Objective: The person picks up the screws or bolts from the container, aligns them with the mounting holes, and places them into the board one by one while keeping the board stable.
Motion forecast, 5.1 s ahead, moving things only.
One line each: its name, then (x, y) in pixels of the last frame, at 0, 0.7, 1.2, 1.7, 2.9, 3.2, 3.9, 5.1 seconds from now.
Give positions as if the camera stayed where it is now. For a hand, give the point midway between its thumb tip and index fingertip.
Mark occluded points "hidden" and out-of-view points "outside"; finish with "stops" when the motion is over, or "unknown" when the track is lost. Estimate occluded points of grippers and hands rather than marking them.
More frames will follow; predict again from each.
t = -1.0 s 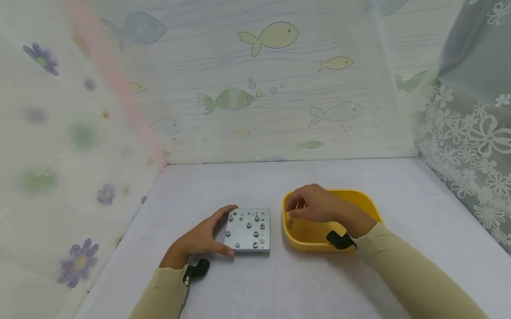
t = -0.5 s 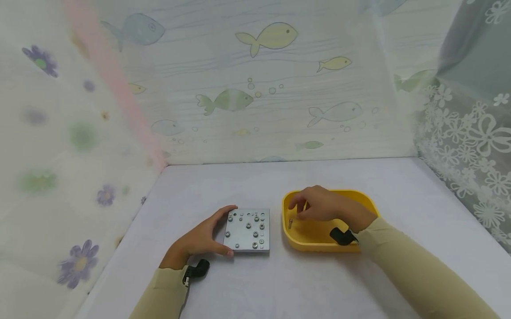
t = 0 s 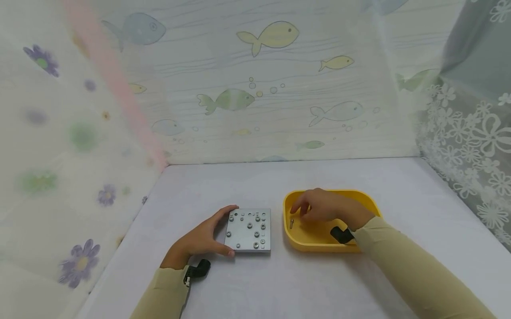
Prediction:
small metal screw: (292, 223) (292, 223) (293, 228) (292, 227) (281, 205) (269, 202) (267, 208) (263, 214)
right hand: (295, 217) (291, 222) (293, 224) (294, 223) (280, 203) (268, 201) (265, 206) (261, 212)

